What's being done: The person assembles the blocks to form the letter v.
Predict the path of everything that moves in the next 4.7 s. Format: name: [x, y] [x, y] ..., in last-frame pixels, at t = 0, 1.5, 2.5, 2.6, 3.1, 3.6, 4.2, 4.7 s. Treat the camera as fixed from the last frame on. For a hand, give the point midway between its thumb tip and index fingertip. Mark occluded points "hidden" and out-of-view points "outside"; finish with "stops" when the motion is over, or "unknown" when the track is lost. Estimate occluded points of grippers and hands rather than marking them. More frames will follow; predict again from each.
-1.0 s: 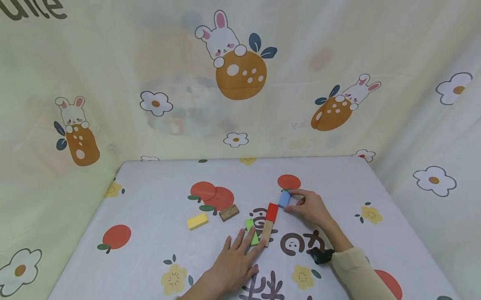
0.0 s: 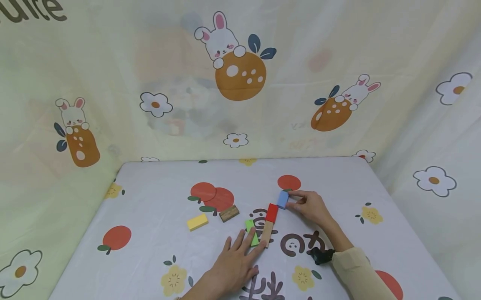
right hand: [294, 198] [290, 197] [288, 197] [288, 197] [287, 197] [287, 197] [283, 202] [277, 213]

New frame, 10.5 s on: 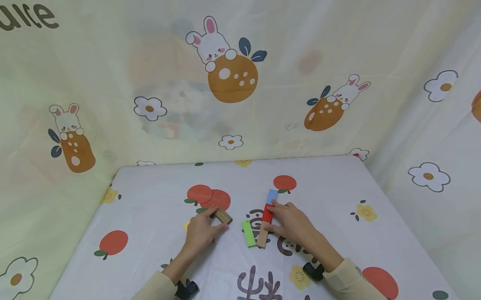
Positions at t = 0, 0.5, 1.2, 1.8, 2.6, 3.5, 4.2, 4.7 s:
dark brown wooden block: [223, 217] [224, 216] [227, 210] [232, 210] [237, 212] [237, 211] [239, 211] [241, 211]
left hand: [231, 213] [231, 213] [234, 208] [240, 207] [244, 209] [242, 207] [244, 207] [246, 208]

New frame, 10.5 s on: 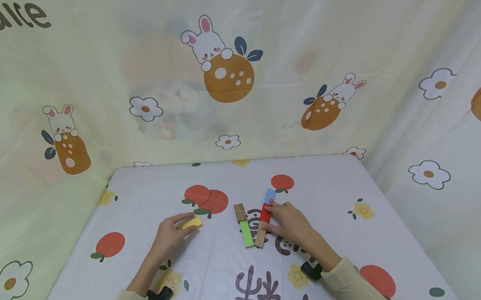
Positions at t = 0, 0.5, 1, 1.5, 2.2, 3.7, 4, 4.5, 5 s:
yellow block: [192, 224] [192, 224] [192, 224] [191, 222] [199, 216] [215, 201] [220, 200] stops
left hand: [205, 218] [198, 224] [197, 226] [196, 223] [202, 216] [218, 201] [223, 200] [227, 199] [225, 195]

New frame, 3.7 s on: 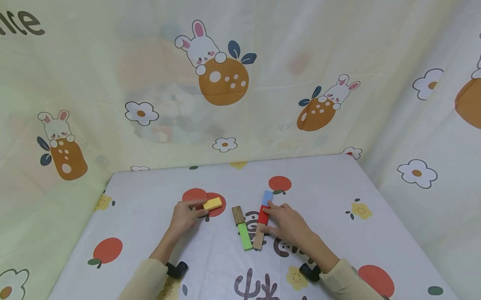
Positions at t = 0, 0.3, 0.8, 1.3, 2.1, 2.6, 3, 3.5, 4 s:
yellow block: [213, 204] [217, 203] [220, 204] [220, 202] [221, 202] [221, 202] [224, 201] [227, 199] [230, 198]
left hand: [216, 203] [221, 203] [225, 202] [223, 198] [226, 198] [227, 200] [230, 198] [233, 197] [237, 195]

